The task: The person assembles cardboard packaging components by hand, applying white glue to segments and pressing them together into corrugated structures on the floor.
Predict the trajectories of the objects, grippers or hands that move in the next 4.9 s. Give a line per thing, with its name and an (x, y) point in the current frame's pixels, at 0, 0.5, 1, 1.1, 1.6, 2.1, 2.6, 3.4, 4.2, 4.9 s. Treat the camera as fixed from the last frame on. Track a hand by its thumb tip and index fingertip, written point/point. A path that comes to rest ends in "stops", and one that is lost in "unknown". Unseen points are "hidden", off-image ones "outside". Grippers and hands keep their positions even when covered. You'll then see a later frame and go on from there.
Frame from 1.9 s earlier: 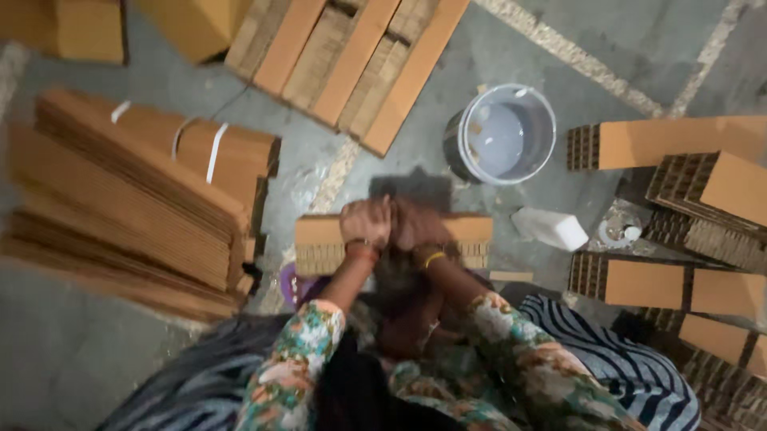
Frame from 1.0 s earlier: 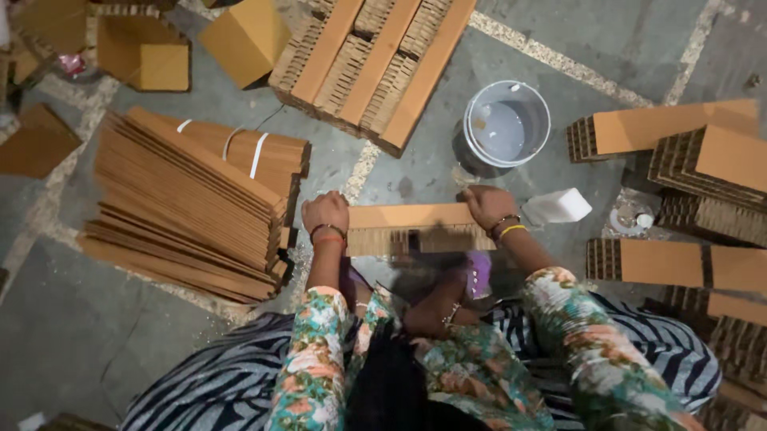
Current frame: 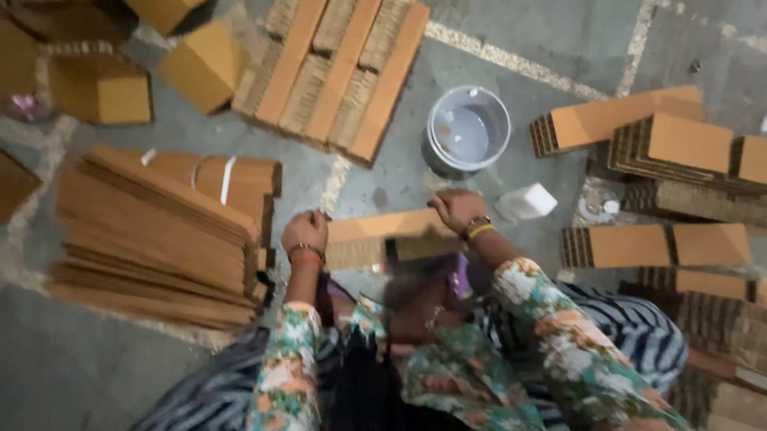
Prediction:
honeycomb cardboard block assembly: (391, 237) (380, 239) (381, 241) (383, 245) (379, 254) (378, 239) (387, 245) (380, 236) (375, 248) (380, 235)
left hand: (320, 210)/(317, 219) (367, 196)/(362, 207) (368, 201)/(365, 212) (367, 204)/(362, 213) (293, 228)/(295, 238) (288, 221)/(297, 229) (331, 222)/(329, 227) (366, 208)/(364, 221) (299, 219)/(301, 230) (293, 227)/(303, 225)
right hand: (433, 202)/(437, 204) (371, 202)/(376, 201) (371, 206)/(379, 206) (372, 209)/(379, 208) (421, 215)/(426, 213) (421, 203)/(426, 203) (397, 209)/(407, 208) (368, 214)/(374, 213) (430, 206)/(433, 208) (470, 185)/(453, 197)

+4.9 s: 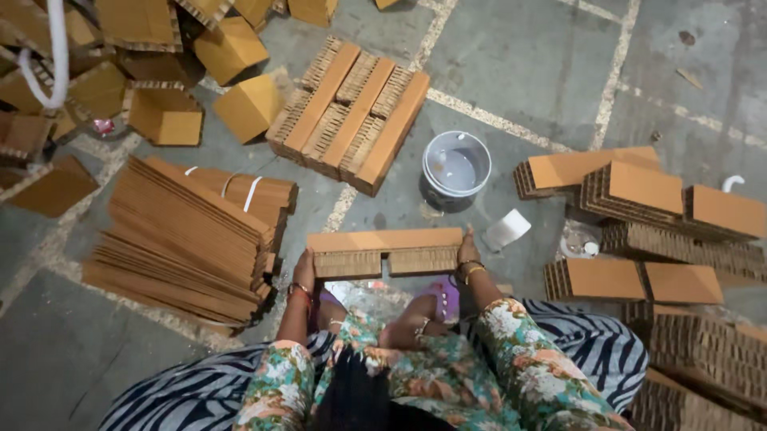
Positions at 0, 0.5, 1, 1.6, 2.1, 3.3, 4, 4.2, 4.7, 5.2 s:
honeycomb cardboard block assembly: (385, 253) (393, 254) (377, 233) (302, 183) (348, 85) (390, 103) (381, 102) stops
left hand: (308, 240)/(316, 242) (316, 256)/(322, 252) (311, 259)/(277, 235) (384, 258)/(339, 235) (330, 137)/(330, 118) (371, 159)/(360, 112) (301, 184)/(301, 173) (16, 389)/outside (9, 396)/outside (32, 384)/(7, 356)
right hand: (470, 221)/(454, 232) (475, 229)/(458, 232) (468, 248)/(466, 234) (408, 267)/(392, 242) (465, 290)/(455, 268) (440, 284)/(433, 271) (529, 241)/(525, 230) (637, 268)/(639, 252) (515, 339)/(523, 324) (467, 318)/(479, 297)

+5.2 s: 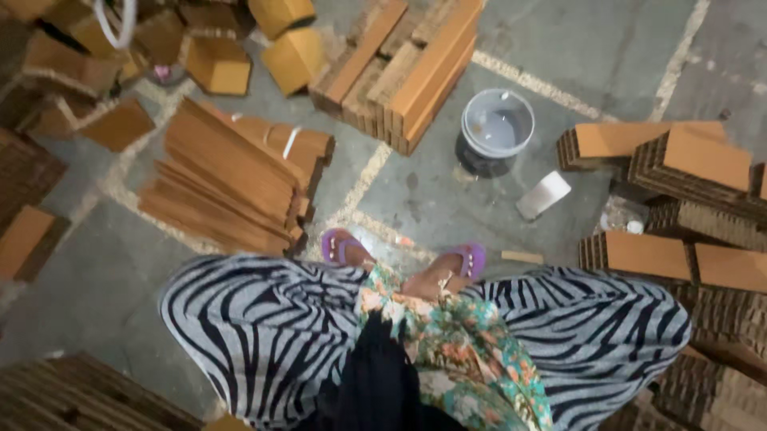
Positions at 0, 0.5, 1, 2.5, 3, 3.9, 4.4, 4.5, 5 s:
white foam glue applicator block: (543, 195) (543, 195) (543, 195) (530, 92) (476, 88) (520, 120) (537, 170) (514, 172) (445, 167)
flat brown cardboard strip: hidden hidden hidden hidden hidden (317, 64) (407, 158) (407, 158) (412, 146)
left hand: (129, 212)/(110, 190) (226, 236)/(198, 214) (445, 258)/(451, 236) (265, 128)/(264, 126) (273, 144)/(275, 139) (279, 14)/outside (408, 128)/(417, 125) (408, 124)/(414, 120) (421, 94)/(432, 109)
right hand: (490, 236)/(503, 217) (462, 236)/(474, 210) (539, 173)/(584, 152) (541, 101)/(562, 99) (475, 102)/(498, 88) (517, 128)/(533, 112) (540, 176)/(535, 168) (513, 178)/(508, 169) (426, 167)/(452, 137)

